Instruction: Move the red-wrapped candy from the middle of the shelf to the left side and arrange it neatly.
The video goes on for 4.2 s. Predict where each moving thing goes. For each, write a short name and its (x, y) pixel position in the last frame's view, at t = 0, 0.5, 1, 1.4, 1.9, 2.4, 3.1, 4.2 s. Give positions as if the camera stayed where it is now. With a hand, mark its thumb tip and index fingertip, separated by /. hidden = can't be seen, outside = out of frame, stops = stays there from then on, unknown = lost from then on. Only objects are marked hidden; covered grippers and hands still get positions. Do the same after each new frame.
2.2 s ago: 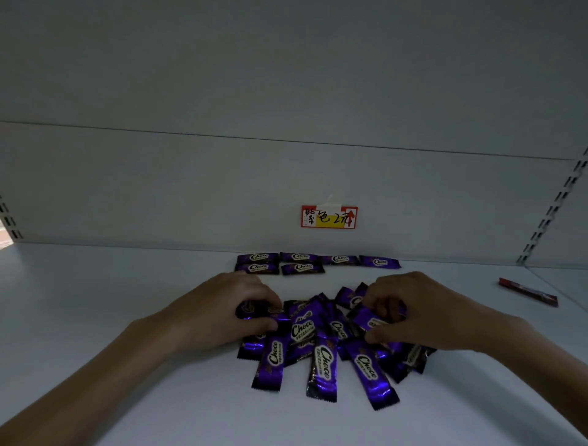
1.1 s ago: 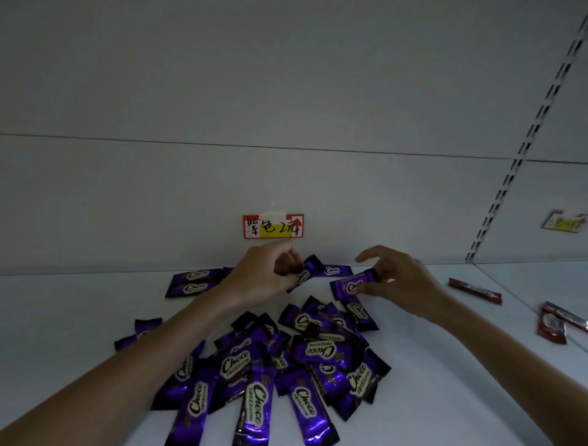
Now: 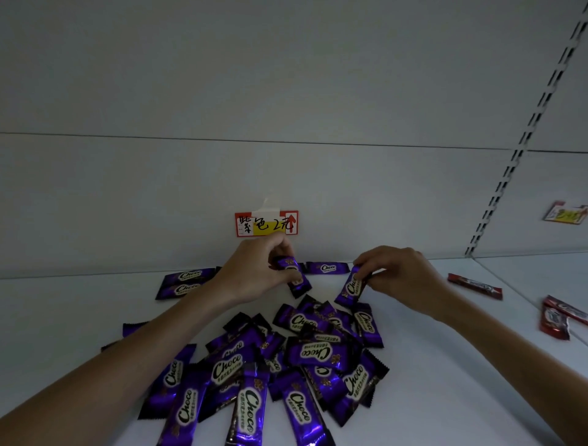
purple Choco candy bar: (293, 276) (296, 277) (297, 282) (295, 281) (291, 280) (285, 287) (285, 287) hidden
purple Choco candy bar: (353, 286) (351, 288) (342, 284) (332, 279) (330, 278) (335, 281) stops
pile of purple Choco candy bars: (271, 370) (271, 370) (271, 370) (271, 370) (271, 370) (258, 368) (313, 353) (321, 358)
left hand: (304, 272)/(295, 258) (300, 267)/(290, 270) (303, 279)/(306, 270) (300, 277)/(302, 267) (285, 270)/(285, 264) (156, 423)/(198, 339) (267, 389)/(258, 312) (155, 311)/(150, 296)
right hand: (367, 283)/(355, 281) (358, 288)/(357, 285) (351, 284)/(348, 283) (341, 278)/(337, 278) (338, 273)/(333, 269) (268, 351)/(256, 303) (340, 374)/(310, 317) (229, 328)/(224, 319)

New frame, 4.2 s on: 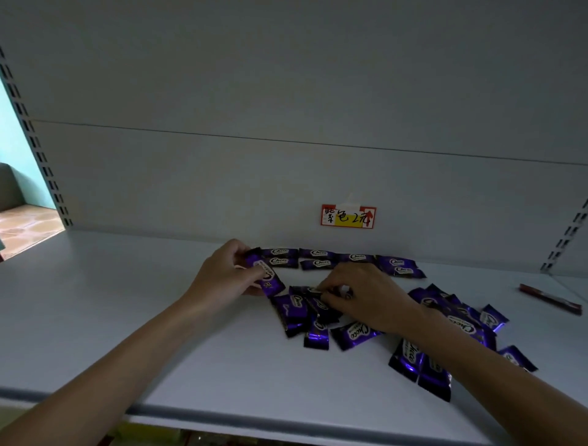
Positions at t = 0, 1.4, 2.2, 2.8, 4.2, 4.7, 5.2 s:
purple Choco candy bar: (264, 272) (254, 278) (276, 274) stops
purple Choco candy bar: (322, 299) (326, 288) (319, 275) (318, 274) hidden hidden hidden
purple Choco candy bar: hidden hidden hidden hidden (361, 291) (358, 269) (375, 280)
purple Choco candy bar: hidden hidden hidden hidden (395, 295) (418, 269) (415, 276)
left hand: (264, 270)/(262, 258) (256, 286)/(262, 272) (272, 277)/(285, 273) (274, 272)/(284, 270) (356, 282)/(355, 295) (358, 252)/(375, 247) (387, 275)/(389, 258)
right hand: (319, 291)/(312, 286) (328, 292)/(327, 284) (321, 275)/(321, 270) (321, 276)/(320, 271) (405, 284)/(389, 283) (426, 268)/(402, 246) (416, 274)/(408, 255)

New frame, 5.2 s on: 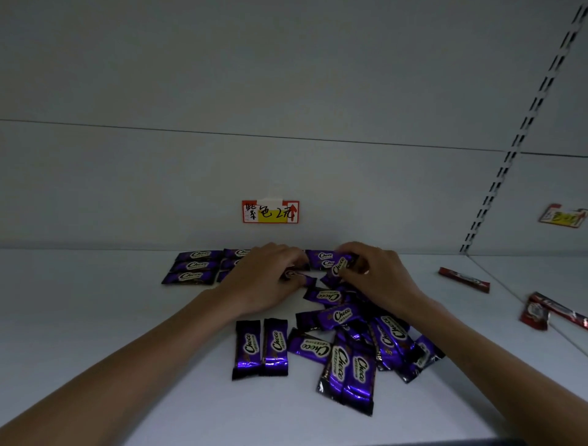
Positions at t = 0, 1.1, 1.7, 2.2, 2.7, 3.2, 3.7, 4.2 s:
purple Choco candy bar: hidden hidden hidden (334, 345) (210, 332) (162, 347) (173, 336) (170, 309)
purple Choco candy bar: hidden hidden hidden (379, 278) (295, 296) (270, 325) (262, 317) (258, 307)
pile of purple Choco candy bars: (354, 338) (331, 339) (416, 331) stops
left hand: (307, 271)/(312, 253) (297, 368)/(313, 300) (426, 335)/(411, 280) (325, 323)/(331, 326) (219, 338)/(225, 327) (162, 340)/(182, 325) (169, 303)/(175, 319) (172, 310)/(182, 300)
right hand: (338, 267)/(332, 248) (335, 345)/(310, 295) (407, 316)/(390, 296) (379, 273)/(370, 278) (282, 294)/(271, 269) (240, 339)/(246, 324) (238, 333)/(238, 321) (236, 312)/(227, 307)

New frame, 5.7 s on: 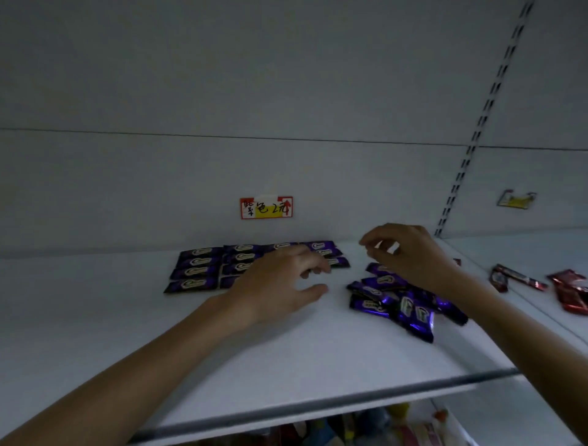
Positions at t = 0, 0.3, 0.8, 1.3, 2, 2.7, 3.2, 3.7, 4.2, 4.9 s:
purple Choco candy bar: hidden (372, 295) (356, 284) (287, 279) (297, 292) (297, 277) (297, 276) (286, 278) stops
purple Choco candy bar: hidden (419, 311) (428, 298) (326, 282) (342, 285) (334, 274) (331, 274) hidden hidden hidden
purple Choco candy bar: hidden hidden hidden hidden (379, 305) (379, 305) (379, 305) (378, 304) (360, 301) (236, 329)
purple Choco candy bar: hidden hidden hidden hidden (411, 316) (411, 316) (411, 316) (411, 316) (413, 309) (291, 320)
left hand: (329, 284)/(334, 266) (383, 296)/(387, 278) (358, 262)/(367, 249) (281, 266)/(281, 264) (308, 291)/(300, 283) (289, 278)/(293, 271) (291, 276)/(293, 271) (370, 289)/(377, 274) (366, 285)/(364, 292) (245, 312)/(233, 297)
right hand: (368, 251)/(357, 247) (398, 301)/(392, 292) (424, 303)/(404, 288) (329, 279)/(320, 277) (341, 290)/(334, 278) (342, 264)/(335, 266) (330, 277)/(325, 272) (391, 277)/(395, 278) (408, 301)/(401, 298) (290, 316)/(286, 299)

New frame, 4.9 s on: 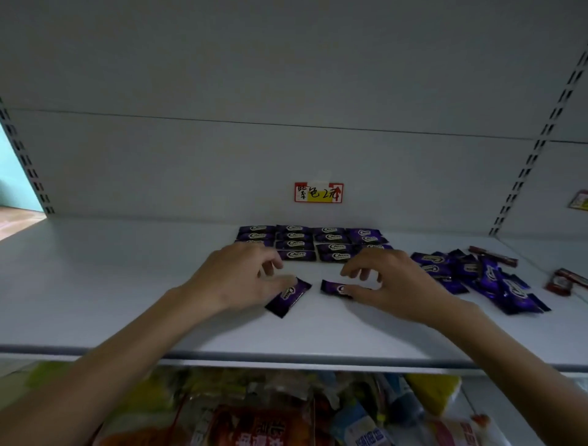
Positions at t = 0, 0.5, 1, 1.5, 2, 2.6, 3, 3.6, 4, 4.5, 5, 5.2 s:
purple Choco candy bar: (288, 295) (279, 286) (282, 292) (245, 269) (252, 265) stops
purple Choco candy bar: (340, 290) (335, 288) (330, 286) (304, 274) (292, 265) stops
purple Choco candy bar: hidden (428, 270) (428, 270) (428, 270) (428, 270) (433, 271) (436, 272) (416, 253) (355, 248) (351, 284) (348, 271) (345, 268)
purple Choco candy bar: hidden hidden hidden hidden hidden hidden hidden (473, 243) (394, 261) (401, 284) (388, 272) (386, 267)
left hand: (301, 276)/(289, 265) (288, 294)/(292, 277) (282, 285)/(290, 287) (247, 271)/(250, 267) (254, 262)/(257, 260) (348, 257)/(350, 247) (453, 279)/(450, 264) (418, 244)/(427, 229) (356, 242)/(361, 232) (358, 278)/(362, 269) (355, 267)/(353, 261) (354, 266)/(352, 257)
right hand: (339, 286)/(336, 273) (332, 295)/(332, 287) (328, 293)/(328, 284) (305, 276)/(304, 274) (295, 266)/(291, 266) (401, 245)/(392, 239) (506, 272)/(505, 265) (473, 250)/(462, 246) (396, 253)/(382, 251) (420, 283)/(389, 274) (393, 273)/(392, 271) (389, 268)/(388, 266)

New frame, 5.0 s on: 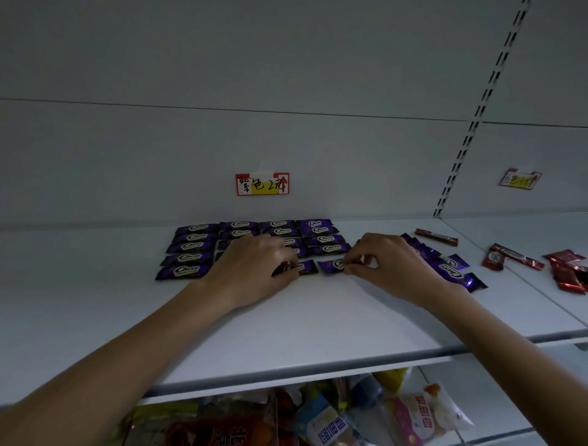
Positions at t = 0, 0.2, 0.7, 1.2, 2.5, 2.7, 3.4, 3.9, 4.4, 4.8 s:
purple Choco candy bar: hidden hidden hidden (408, 255) (350, 229) (285, 241) (183, 281) (167, 307) (184, 288) (179, 287)
purple Choco candy bar: hidden hidden hidden (455, 275) (396, 239) (338, 252) (243, 292) (238, 291) (237, 284) (236, 281)
left hand: (303, 264)/(301, 256) (301, 263)/(301, 252) (343, 252)/(341, 241) (410, 263)/(409, 258) (332, 211)/(349, 213) (290, 242)/(290, 226) (181, 274)/(179, 267) (164, 304)/(184, 299) (186, 290)/(197, 279) (191, 288)/(194, 280)
right hand: (343, 266)/(341, 263) (338, 261)/(338, 259) (404, 238)/(398, 235) (443, 277)/(443, 261) (407, 239)/(395, 230) (347, 239)/(331, 237) (252, 287)/(238, 282) (236, 296)/(232, 291) (233, 287)/(229, 283) (238, 276)/(234, 273)

